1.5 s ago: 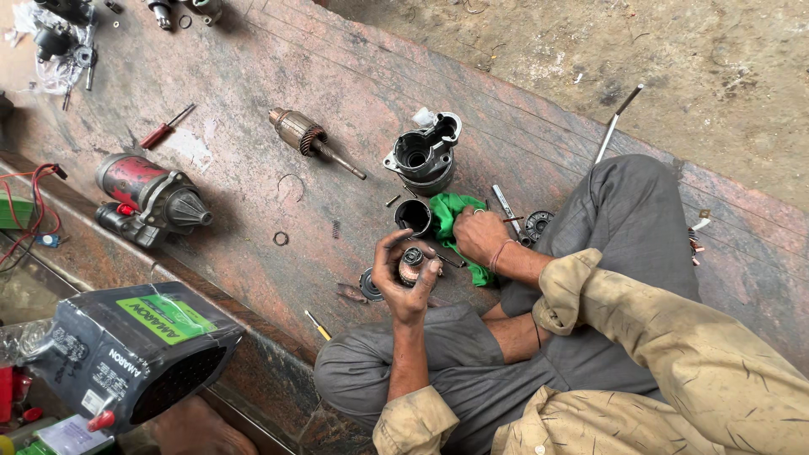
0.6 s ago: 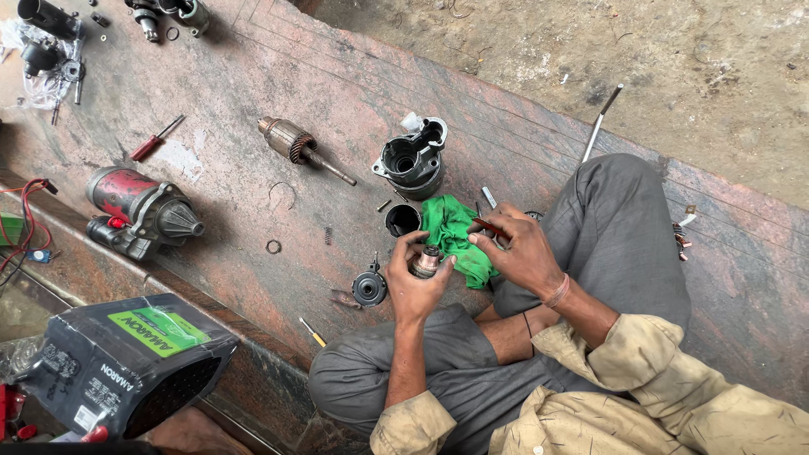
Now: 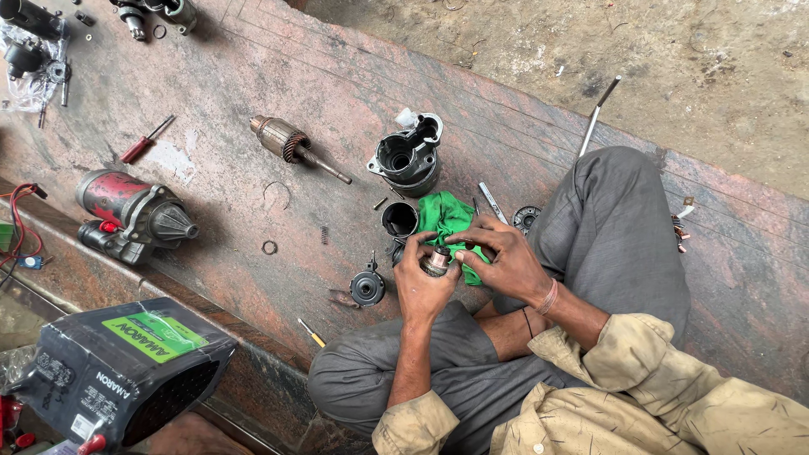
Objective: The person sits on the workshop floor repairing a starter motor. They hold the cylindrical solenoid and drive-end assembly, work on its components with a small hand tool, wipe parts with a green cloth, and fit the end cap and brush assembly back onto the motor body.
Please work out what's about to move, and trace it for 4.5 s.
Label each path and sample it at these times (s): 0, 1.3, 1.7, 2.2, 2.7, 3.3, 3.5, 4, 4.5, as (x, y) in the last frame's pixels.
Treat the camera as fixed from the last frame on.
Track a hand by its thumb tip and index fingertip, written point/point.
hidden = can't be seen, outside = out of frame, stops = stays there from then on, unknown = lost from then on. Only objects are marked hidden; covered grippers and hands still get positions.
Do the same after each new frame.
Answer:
small armature with copper commutator: (436, 262) (446, 263) (453, 267) (458, 268) (456, 269) (450, 275) (439, 288) (435, 292) (441, 288)
red hacksaw blade: (482, 248) (487, 255) (488, 243) (487, 244) (488, 243) (484, 248) (476, 269) (474, 273) (497, 262)
left hand: (458, 260)/(434, 234) (466, 259)/(445, 231) (461, 257)/(448, 237) (454, 250)/(448, 247) (452, 250)/(446, 239) (447, 258)/(435, 241) (440, 278)/(430, 257) (439, 289)/(429, 263) (453, 287)/(440, 266)
right hand: (461, 258)/(451, 241) (466, 260)/(451, 243) (469, 252)/(462, 231) (463, 250)/(466, 238) (464, 250)/(463, 234) (457, 257)/(456, 239) (453, 278)/(450, 259) (447, 288)/(444, 266) (474, 264)/(458, 250)

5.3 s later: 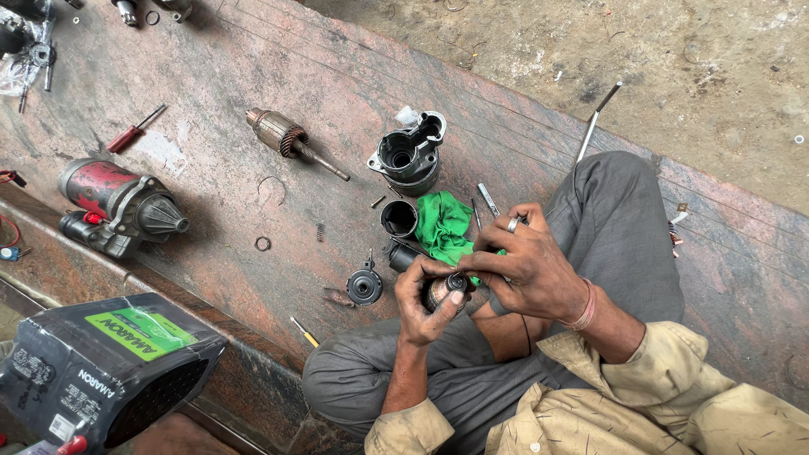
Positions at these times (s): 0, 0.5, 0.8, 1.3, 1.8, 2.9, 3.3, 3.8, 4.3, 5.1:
red hacksaw blade: (493, 253) (505, 245) (506, 250) (513, 258) (509, 262) stops
right hand: (485, 278)/(460, 269) (473, 279)/(455, 268) (480, 280)/(461, 267) (481, 286)/(464, 275) (490, 295)/(458, 282) (474, 310)/(454, 294) (486, 294)/(460, 290) (479, 304)/(458, 292) (474, 308)/(450, 294) (487, 294)/(457, 289)

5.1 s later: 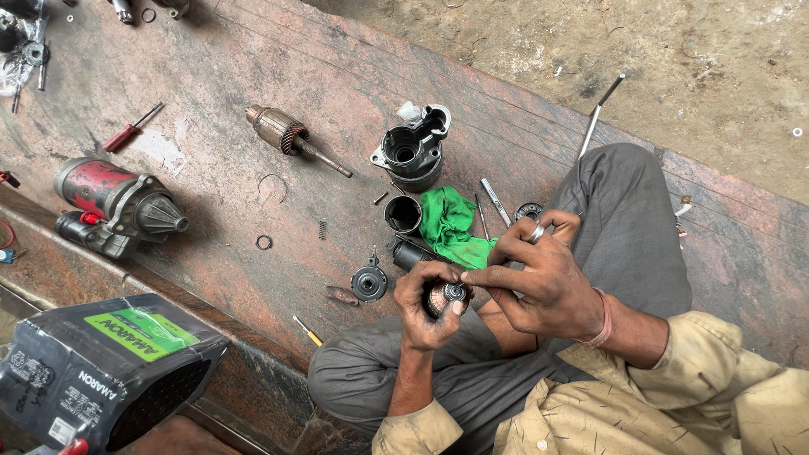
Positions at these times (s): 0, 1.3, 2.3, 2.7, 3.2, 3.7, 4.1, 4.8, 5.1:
small armature with copper commutator: (446, 298) (436, 279) (436, 267) (449, 278) (454, 270) (450, 275) (455, 278) (460, 268) (462, 272)
green cloth: (451, 226) (451, 226) (468, 219) (470, 214) (474, 210) (471, 216) (466, 217) (472, 209) (470, 207)
red hacksaw blade: (518, 257) (558, 171) (517, 177) stops
left hand: (460, 300)/(453, 277) (435, 272)/(428, 241) (402, 240)/(430, 230) (427, 236)/(453, 256) (416, 235)/(463, 241) (418, 228)/(456, 240) (416, 233)/(457, 242) (439, 240)/(455, 225) (459, 256)/(442, 225)
right hand: (495, 288)/(466, 282) (497, 183)/(483, 182) (470, 237)/(467, 232) (454, 251)/(445, 241) (450, 232)/(454, 219) (450, 249)/(446, 236) (454, 255)/(459, 241) (486, 222)/(479, 213) (480, 247)/(475, 238)

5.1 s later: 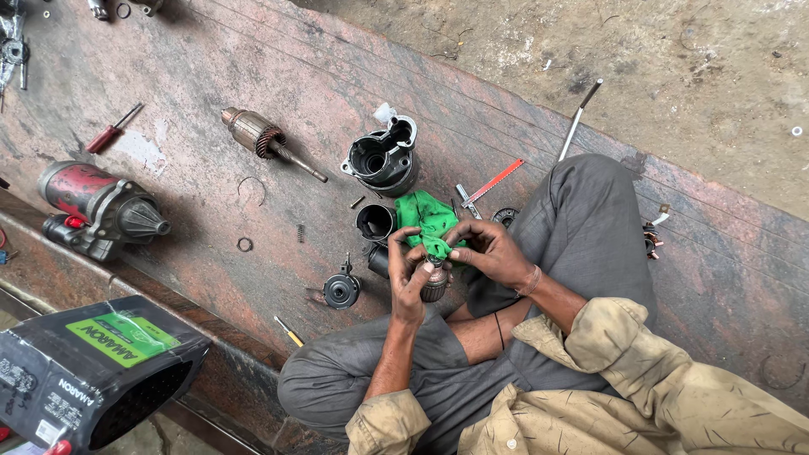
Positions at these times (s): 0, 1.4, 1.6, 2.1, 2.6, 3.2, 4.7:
small armature with copper commutator: (432, 281) (430, 278) (431, 280) (431, 279) (428, 268) (429, 274) (441, 310)
left hand: (429, 265)/(415, 232) (442, 267)/(428, 251) (434, 266)/(427, 250) (429, 265)/(425, 250) (448, 262)/(428, 249) (445, 266)/(429, 252) (444, 301)/(428, 289)
right hand: (452, 255)/(449, 245) (453, 260)/(451, 256) (453, 259)/(451, 255) (452, 257)/(450, 255) (455, 256)/(453, 253) (457, 258)/(445, 248) (459, 286)/(468, 275)

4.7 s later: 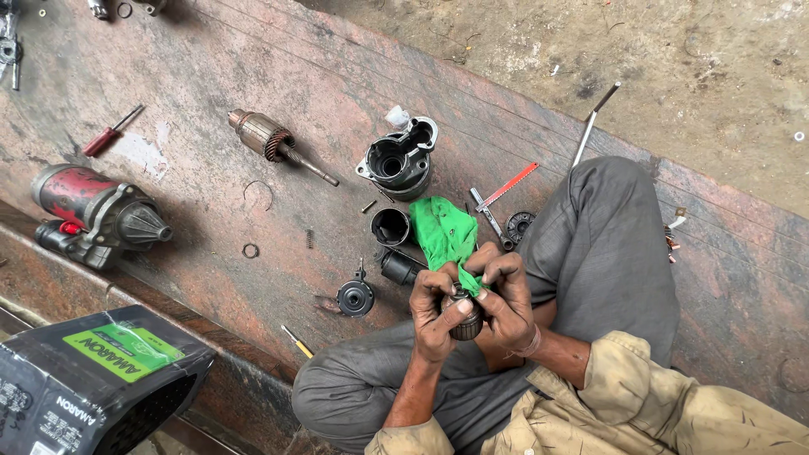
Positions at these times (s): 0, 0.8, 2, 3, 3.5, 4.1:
small armature with copper commutator: (463, 316) (373, 286) (402, 273) (407, 274) (408, 272) (436, 282)
green cloth: (446, 235) (480, 344) (477, 318) stops
copper-coloured brush holder plate: (671, 241) (671, 241) hidden hidden hidden (689, 229)
left hand: (466, 307)/(448, 295) (347, 266)/(350, 259) (383, 250)/(381, 246) (392, 251)/(388, 245) (406, 255)/(388, 246) (439, 264)/(441, 259)
right hand: (481, 291)/(491, 279) (525, 427)/(508, 425) (487, 177)/(473, 149) (495, 173)/(483, 161) (654, 254)/(648, 250) (666, 231)/(682, 203)

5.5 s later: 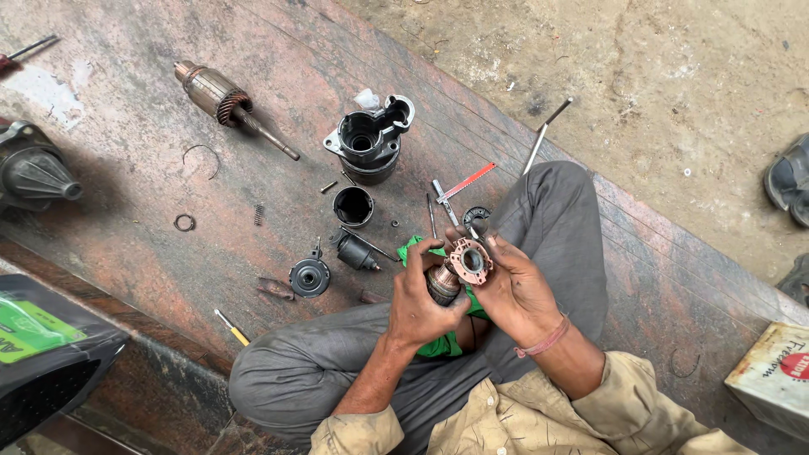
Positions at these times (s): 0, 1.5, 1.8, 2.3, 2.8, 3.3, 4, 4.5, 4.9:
small armature with copper commutator: (444, 283) (434, 306) (436, 305) (436, 303) (431, 301) (428, 302) (399, 279) (388, 281) (416, 296)
copper-coloured brush holder plate: (469, 260) (450, 297) (454, 296) (448, 297) (441, 300) (438, 298) (399, 270) (388, 272) (417, 291)
short steel socket: (473, 260) (453, 296) (457, 296) (453, 292) (451, 294) (450, 293) (488, 220) (449, 202) (459, 197)
left hand: (467, 292)/(438, 240) (472, 316)/(422, 267) (473, 315)/(428, 266) (472, 311)/(421, 249) (481, 320)/(413, 254) (477, 320)/(420, 253) (429, 310)/(385, 221) (416, 299)/(336, 208) (436, 314)/(359, 220)
right hand: (492, 241)/(468, 228) (475, 336)/(449, 267) (472, 333)/(446, 267) (463, 327)/(443, 268) (456, 331)/(441, 270) (455, 327)/(441, 269) (486, 238)/(488, 206) (439, 213)/(441, 183) (456, 282)/(437, 250)

